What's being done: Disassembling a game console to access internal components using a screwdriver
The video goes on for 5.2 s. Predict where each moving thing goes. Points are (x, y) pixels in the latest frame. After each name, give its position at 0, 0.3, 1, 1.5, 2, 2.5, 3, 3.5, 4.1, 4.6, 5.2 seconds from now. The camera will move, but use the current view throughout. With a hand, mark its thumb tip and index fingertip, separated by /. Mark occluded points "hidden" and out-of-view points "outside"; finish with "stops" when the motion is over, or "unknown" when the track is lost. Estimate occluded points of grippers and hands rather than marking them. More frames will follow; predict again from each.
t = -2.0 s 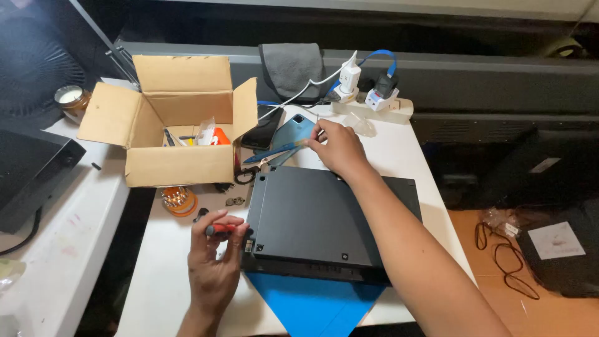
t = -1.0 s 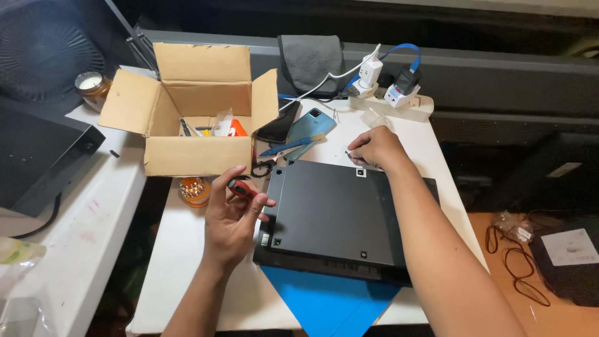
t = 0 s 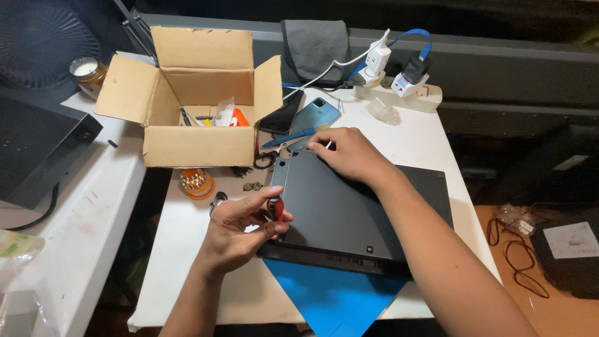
red-handled screwdriver: (275, 210) (280, 219) (273, 221) (277, 219) (275, 216) (279, 213) (285, 212) (278, 213) (280, 210) (283, 214) (259, 194)
left hand: (287, 230)/(284, 188) (280, 237)/(288, 199) (293, 244)/(279, 230) (297, 240)/(285, 232) (292, 234)/(281, 211) (293, 235)/(287, 220) (288, 227)/(286, 223) (292, 235)/(284, 223) (287, 229)/(287, 216) (288, 229)/(286, 222) (279, 213)/(278, 206)
right hand: (314, 143)/(309, 148) (296, 147)/(301, 152) (274, 228)/(271, 217) (270, 233)/(263, 217) (273, 211)/(269, 206) (274, 214)/(260, 202) (280, 214)/(269, 210) (268, 225)/(265, 209) (277, 222)/(267, 201) (281, 206)/(269, 205) (279, 229)/(288, 205)

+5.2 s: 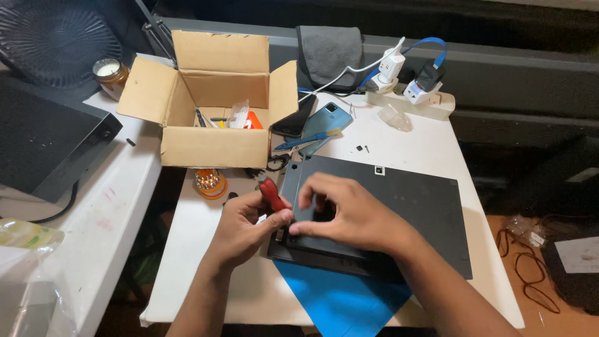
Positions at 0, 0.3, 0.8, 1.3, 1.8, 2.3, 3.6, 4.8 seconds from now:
red-handled screwdriver: (272, 196) (264, 190) (262, 184) (264, 184) (264, 184) (261, 182) (272, 188) (441, 152)
left hand: (292, 216)/(290, 209) (281, 203)/(282, 196) (280, 199)/(282, 190) (281, 199)/(284, 190) (279, 196)/(281, 185) (279, 194)/(271, 171) (287, 197)/(275, 169) (455, 166)/(444, 144)
right hand: (293, 231)/(302, 207) (290, 245)/(300, 239) (289, 239)/(297, 237) (298, 229)/(297, 225) (375, 138)/(367, 139) (365, 135)/(365, 133) (365, 159)/(361, 161) (445, 183)/(443, 173)

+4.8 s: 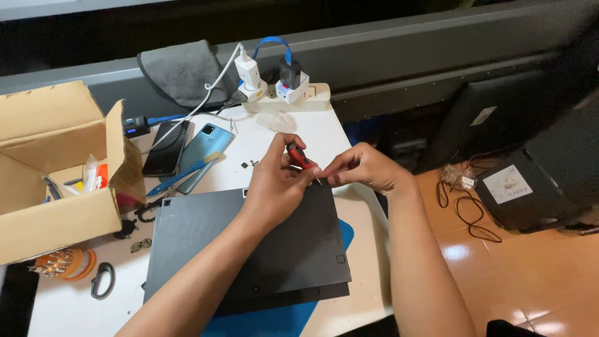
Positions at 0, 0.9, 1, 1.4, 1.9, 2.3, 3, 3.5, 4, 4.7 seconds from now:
red-handled screwdriver: (301, 159) (304, 184) (302, 185) (302, 183) (302, 187) (305, 185) (301, 182) (305, 186) (279, 163) (294, 139)
black square screw cover: (323, 183) (323, 183) (323, 183) (323, 183) (323, 183) (323, 183) (324, 182) (327, 183) (309, 166) (296, 177)
left hand: (318, 170)/(302, 150) (313, 182)/(303, 194) (314, 181)/(305, 194) (318, 181)/(313, 187) (314, 186)/(317, 182) (320, 186)/(321, 182) (315, 182)/(317, 179) (319, 182)/(321, 179) (283, 172)/(291, 150) (318, 139)/(307, 130)
right hand: (328, 183)/(324, 173) (327, 187)/(323, 176) (327, 185)/(322, 175) (328, 184)/(323, 176) (327, 184)/(324, 175) (324, 185)/(323, 178) (327, 186)/(326, 176) (327, 185)/(326, 177) (310, 168)/(309, 160) (318, 174)/(316, 174)

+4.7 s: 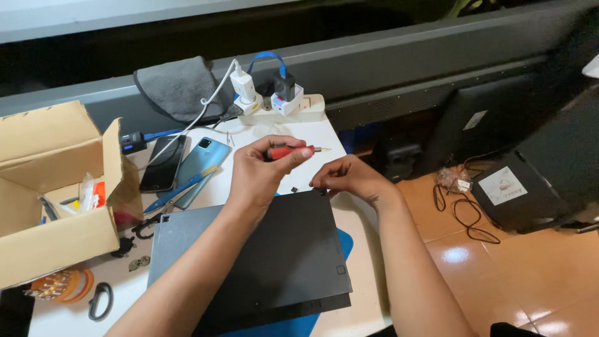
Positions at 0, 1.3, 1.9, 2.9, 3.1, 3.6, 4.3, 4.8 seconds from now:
red-handled screwdriver: (291, 152) (320, 178) (293, 155) (287, 151) (285, 149) (282, 148) (284, 152) (275, 150)
left hand: (314, 151)/(304, 143) (339, 189)/(330, 178) (310, 157)/(304, 150) (289, 138)/(290, 139) (283, 136)/(284, 137) (285, 137)/(284, 137) (295, 148)/(289, 143) (291, 150)/(268, 134)
right hand: (316, 185)/(313, 184) (323, 188)/(331, 190) (321, 184)/(318, 185) (314, 169)/(313, 161) (314, 163)/(315, 157) (312, 160)/(314, 155) (309, 159)/(311, 154) (297, 170)/(303, 162)

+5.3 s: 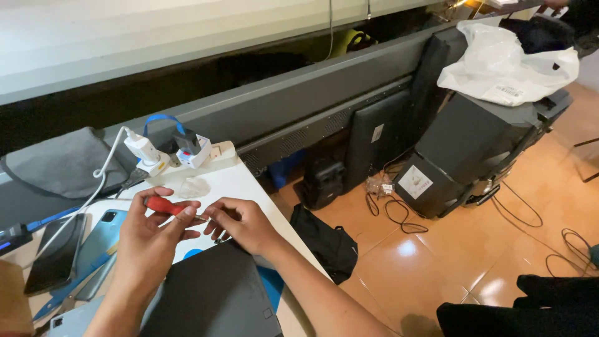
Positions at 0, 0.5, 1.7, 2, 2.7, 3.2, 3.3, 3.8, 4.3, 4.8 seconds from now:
red-handled screwdriver: (170, 208) (232, 286) (237, 305) (236, 303) (238, 316) (245, 319) (242, 314) (234, 308) (231, 301) (234, 302)
left hand: (192, 207)/(170, 196) (254, 294)/(244, 267) (257, 310)/(242, 309) (259, 307)/(243, 304) (256, 317)/(245, 321) (254, 311)/(264, 309) (254, 310)/(258, 312) (255, 311)/(236, 313) (253, 304)/(238, 300) (258, 312)/(242, 298)
right hand: (210, 210)/(203, 218) (211, 212)/(207, 228) (220, 208)/(229, 229) (220, 208)/(229, 229) (222, 208)/(231, 227) (222, 208)/(232, 227) (223, 209)/(232, 228) (221, 208)/(231, 226) (218, 215)/(230, 228) (272, 326)/(271, 311)

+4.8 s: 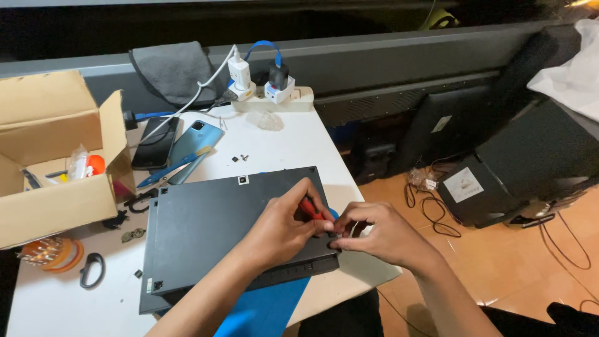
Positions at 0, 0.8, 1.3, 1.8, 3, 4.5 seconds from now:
red-handled screwdriver: (314, 212) (295, 195) (296, 196) (191, 176) (141, 185) (135, 230)
black square screw cover: (333, 243) (303, 138) (284, 148) (272, 145) stops
left hand: (333, 226)/(321, 211) (305, 186)/(299, 181) (314, 195)/(304, 192) (201, 163)/(198, 157) (152, 178)/(160, 176) (151, 221)/(153, 201)
right hand: (336, 244)/(337, 233) (305, 142)/(303, 135) (275, 153)/(275, 150) (274, 149)/(275, 160) (177, 179)/(209, 189) (335, 167)/(313, 162)

